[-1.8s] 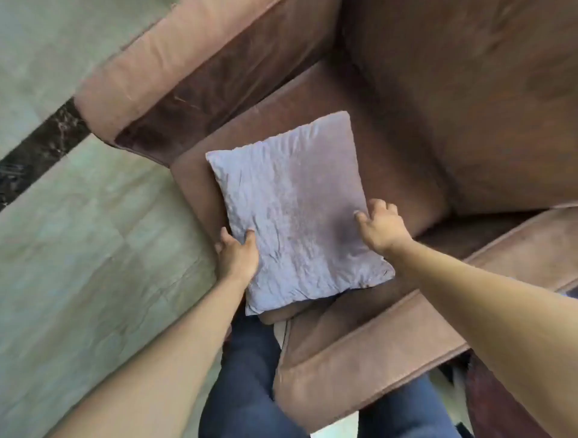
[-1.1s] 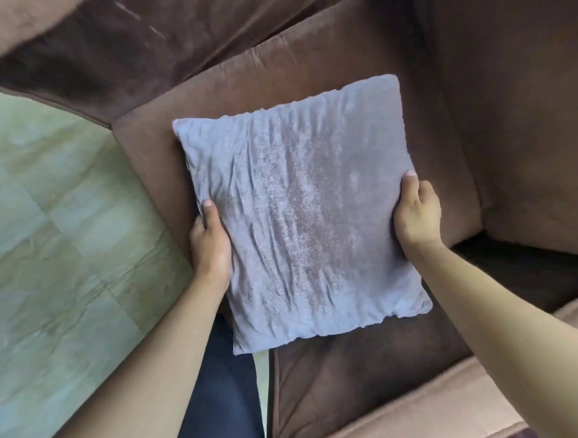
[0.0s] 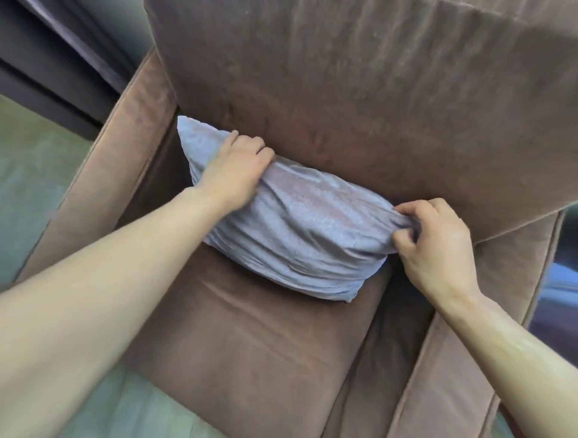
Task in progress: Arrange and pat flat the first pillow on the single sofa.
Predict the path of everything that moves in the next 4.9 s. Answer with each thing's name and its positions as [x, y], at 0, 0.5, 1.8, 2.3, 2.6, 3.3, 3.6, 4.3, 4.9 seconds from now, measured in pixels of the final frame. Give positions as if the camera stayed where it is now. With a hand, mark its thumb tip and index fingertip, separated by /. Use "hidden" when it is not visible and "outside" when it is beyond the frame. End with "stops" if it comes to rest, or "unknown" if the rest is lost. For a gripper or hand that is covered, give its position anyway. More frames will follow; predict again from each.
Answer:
wrinkled grey velvet pillow: [294, 221] [314, 213] [294, 199] [281, 208] [286, 210] [277, 230] [289, 227] [270, 233] [284, 229]
left hand: [243, 176]/[260, 159] [260, 158]/[272, 147] [434, 214]/[418, 213] unknown
right hand: [409, 232]/[400, 213] [448, 232]/[440, 219] [353, 292]/[351, 291] [355, 313]/[354, 314] [339, 318]/[343, 325] [265, 146]/[261, 137] [243, 143]/[248, 141] [200, 126]/[222, 131] [205, 110]/[210, 115]

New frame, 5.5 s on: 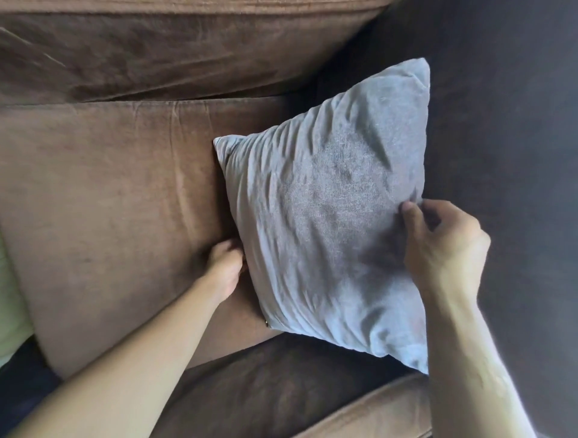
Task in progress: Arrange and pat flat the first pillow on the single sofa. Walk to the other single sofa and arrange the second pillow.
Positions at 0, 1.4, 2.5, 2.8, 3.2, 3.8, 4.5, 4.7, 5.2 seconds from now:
wrinkled grey velvet pillow: [334, 217] [324, 223] [344, 231] [330, 226] [333, 228] [320, 223] stops
left hand: [245, 254]/[256, 243] [360, 109]/[346, 83] [387, 160]/[359, 183] [310, 82]/[309, 111] [361, 85]/[361, 116] [268, 162]/[250, 185] outside/[278, 356] outside outside
right hand: [417, 193]/[417, 199] [419, 209]/[437, 189] [401, 271]/[386, 277] [397, 317]/[380, 310] [427, 331]/[413, 311] [372, 368]/[368, 354] outside/[357, 414] outside outside

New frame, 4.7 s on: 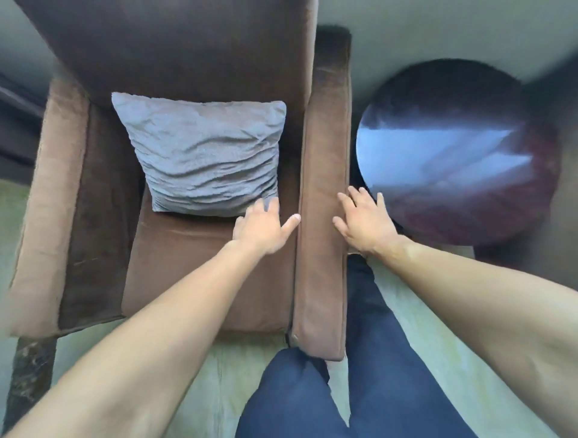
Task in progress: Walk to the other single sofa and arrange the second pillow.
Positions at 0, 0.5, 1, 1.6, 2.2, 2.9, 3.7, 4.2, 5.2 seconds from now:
left hand: [297, 217]/[273, 201] [520, 276]/[495, 240] outside outside outside outside outside outside outside
right hand: [337, 218]/[342, 195] [571, 302]/outside outside outside outside outside outside outside outside

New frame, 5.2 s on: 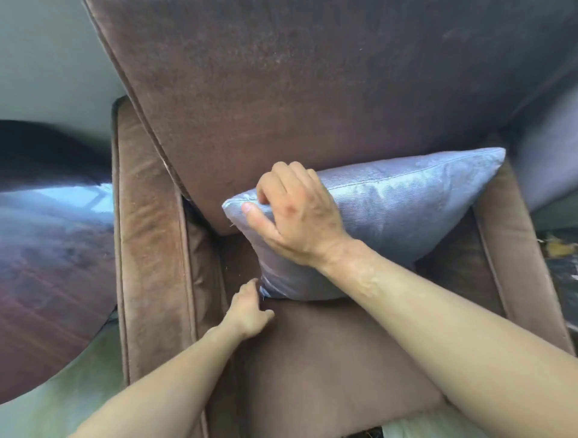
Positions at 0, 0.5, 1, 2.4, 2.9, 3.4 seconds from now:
smooth grey velvet pillow: [361, 221] [365, 218] [350, 224] [346, 221] [348, 224] [343, 233]
left hand: [270, 314]/[258, 286] [259, 297]/[259, 294] [261, 299]/[254, 277] [261, 198]/[266, 192] [223, 179]/[255, 179] [242, 245]/[234, 220]

